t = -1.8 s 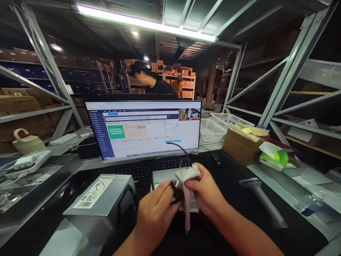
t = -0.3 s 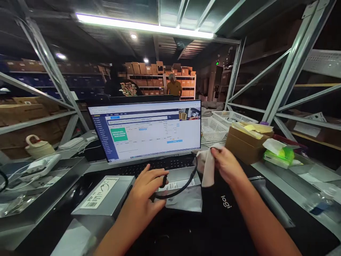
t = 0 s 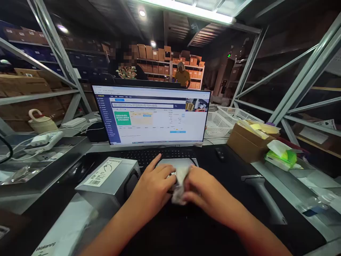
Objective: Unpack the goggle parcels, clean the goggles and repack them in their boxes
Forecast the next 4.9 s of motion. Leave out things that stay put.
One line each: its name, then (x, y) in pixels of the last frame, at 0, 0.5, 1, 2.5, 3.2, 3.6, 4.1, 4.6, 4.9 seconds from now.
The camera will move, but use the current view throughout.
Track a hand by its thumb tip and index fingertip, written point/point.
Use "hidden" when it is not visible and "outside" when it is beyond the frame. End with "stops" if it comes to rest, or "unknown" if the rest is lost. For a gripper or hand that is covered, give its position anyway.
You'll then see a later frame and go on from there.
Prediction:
black-framed clear goggles: (173, 191) (180, 199) (189, 197) (186, 201) (182, 193) (174, 193) (175, 198) (176, 206) (178, 202)
light grey cleaning cloth: (180, 185) (183, 197) (201, 209) (205, 206) (205, 177) (183, 187) (179, 189) (180, 196) (191, 203)
left hand: (165, 185)/(173, 184) (178, 184)/(181, 190) (176, 192)/(180, 197) (172, 191)/(174, 197) (169, 186)/(170, 191) (167, 186)/(173, 187) (175, 182)/(172, 189) (177, 186)/(174, 194) (170, 187)/(172, 191)
right hand: (190, 183)/(191, 182) (190, 193)/(197, 198) (206, 198)/(213, 199) (209, 192)/(217, 188) (199, 173)/(212, 174) (191, 185)/(195, 189) (183, 192)/(191, 197) (184, 199)/(196, 204) (194, 204)/(209, 198)

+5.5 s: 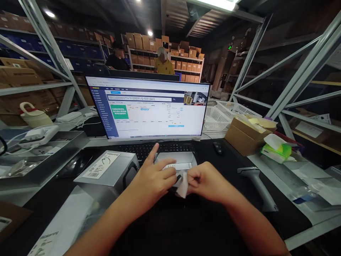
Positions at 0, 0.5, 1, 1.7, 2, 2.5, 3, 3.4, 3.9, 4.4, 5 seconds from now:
black-framed clear goggles: (177, 185) (182, 191) (184, 184) (173, 196) (176, 193) (179, 167) (163, 169) (172, 167) (171, 166) (175, 169) (174, 169)
light grey cleaning cloth: (183, 185) (201, 187) (216, 156) (173, 188) (192, 196) (191, 167) (190, 172) (196, 161) (183, 166) (179, 178) (180, 172)
left hand: (173, 178)/(173, 184) (175, 183)/(176, 187) (176, 180)/(171, 183) (171, 177)/(172, 183) (168, 186)/(172, 186) (172, 171)/(152, 144) (163, 169)/(160, 151) (168, 181)/(171, 155) (170, 177)/(170, 149) (179, 177)/(172, 153) (177, 178)/(175, 154)
right hand: (187, 191)/(201, 188) (206, 191)/(218, 176) (218, 154)/(228, 155) (179, 189)/(189, 193) (195, 195)/(208, 192) (203, 176)/(205, 184) (190, 166)/(191, 157) (197, 152)/(202, 156) (196, 171)/(190, 166) (173, 180)/(194, 188) (175, 177)/(197, 191)

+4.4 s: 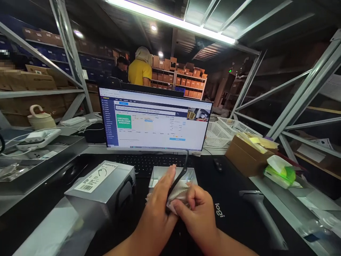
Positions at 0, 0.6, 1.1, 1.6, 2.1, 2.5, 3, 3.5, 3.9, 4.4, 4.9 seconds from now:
black-framed clear goggles: (175, 188) (174, 187) (178, 189) (181, 189) (179, 192) (183, 200) (182, 202) (181, 196) (179, 204) (182, 206) (185, 212)
light grey cleaning cloth: (178, 199) (180, 192) (188, 185) (194, 184) (208, 170) (211, 172) (205, 206) (182, 212) (193, 208) (200, 216) (206, 223)
left hand: (177, 198)/(173, 170) (176, 198)/(176, 171) (174, 198)/(178, 170) (171, 201)/(183, 173) (160, 205)/(184, 177) (158, 212)/(190, 189) (168, 197)/(180, 182) (173, 201)/(183, 197) (169, 201)/(182, 193) (167, 201)/(179, 192) (170, 204)/(183, 195)
right hand: (172, 202)/(193, 212) (174, 198)/(196, 217) (185, 187)/(204, 201) (196, 178)/(210, 190) (210, 170)/(230, 180) (215, 176)/(234, 197) (198, 205)/(220, 198) (173, 201)/(200, 211) (181, 205)/(208, 206) (191, 213)/(216, 204) (200, 229)/(222, 206)

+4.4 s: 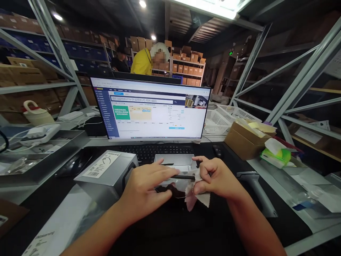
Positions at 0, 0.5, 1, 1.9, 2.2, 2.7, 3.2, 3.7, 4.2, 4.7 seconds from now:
black-framed clear goggles: (182, 185) (185, 190) (171, 164) (176, 170) (179, 170) (175, 172) (184, 175) (177, 174) (182, 174) (185, 174)
light grey cleaning cloth: (198, 192) (204, 197) (218, 145) (185, 185) (180, 188) (180, 183) (200, 171) (183, 183) (198, 171) (201, 171)
left hand: (168, 182)/(179, 174) (171, 184)/(183, 176) (153, 166)/(158, 155) (166, 174)/(167, 165) (175, 181)/(173, 175) (175, 180)/(176, 175) (177, 183)/(182, 171) (180, 183)/(180, 174) (176, 181)/(179, 170) (178, 184)/(181, 171)
right hand: (190, 190)/(213, 182) (198, 202)/(218, 184) (222, 137)/(217, 144) (183, 180)/(198, 180) (178, 183)/(197, 196) (176, 181)/(198, 195) (196, 165)/(212, 169) (172, 186)/(200, 186) (193, 164)/(206, 168) (198, 162)/(210, 165)

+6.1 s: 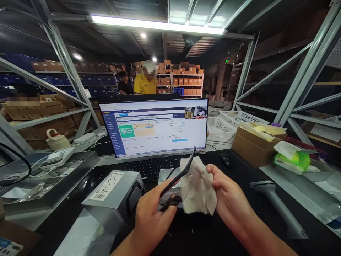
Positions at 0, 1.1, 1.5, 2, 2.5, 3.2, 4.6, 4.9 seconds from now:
black-framed clear goggles: (175, 188) (172, 187) (170, 187) (178, 186) (184, 188) (184, 187) (178, 195) (179, 195)
light grey cleaning cloth: (197, 188) (189, 192) (189, 191) (181, 202) (195, 194) (198, 193) (218, 169) (219, 181)
left hand: (172, 195)/(174, 181) (171, 195)/(173, 177) (170, 193)/(173, 176) (185, 203)/(180, 181) (179, 200)/(180, 183) (179, 197)/(181, 182) (157, 199)/(171, 178) (158, 201)/(175, 181)
right hand: (211, 185)/(210, 173) (192, 195)/(188, 169) (192, 190)/(190, 168) (173, 205)/(187, 172) (191, 177)/(193, 157) (189, 183)/(191, 162) (212, 171)/(221, 157) (211, 181)/(217, 167)

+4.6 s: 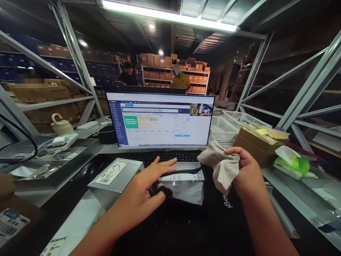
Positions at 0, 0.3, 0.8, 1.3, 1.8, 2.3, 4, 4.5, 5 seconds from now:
black-framed clear goggles: (180, 185) (181, 185) (182, 187) (182, 192) (183, 191) (182, 193) (185, 200) (179, 204) (180, 187)
light grey cleaning cloth: (221, 165) (222, 175) (216, 183) (208, 197) (199, 198) (203, 206) (200, 223) (208, 227) (193, 199)
left hand: (160, 187)/(175, 169) (161, 189)/(179, 172) (165, 188)/(180, 170) (164, 194)/(185, 180) (173, 188)/(179, 179) (166, 185)/(176, 179) (171, 197)/(184, 191) (161, 193)/(174, 185) (167, 182)/(169, 162)
right hand: (215, 166)/(224, 154) (213, 175)/(221, 162) (208, 185)/(211, 167) (199, 193)/(197, 176) (198, 195)/(198, 185) (203, 198)/(206, 193) (206, 211)/(220, 209) (207, 214)/(228, 213) (204, 188)/(218, 196)

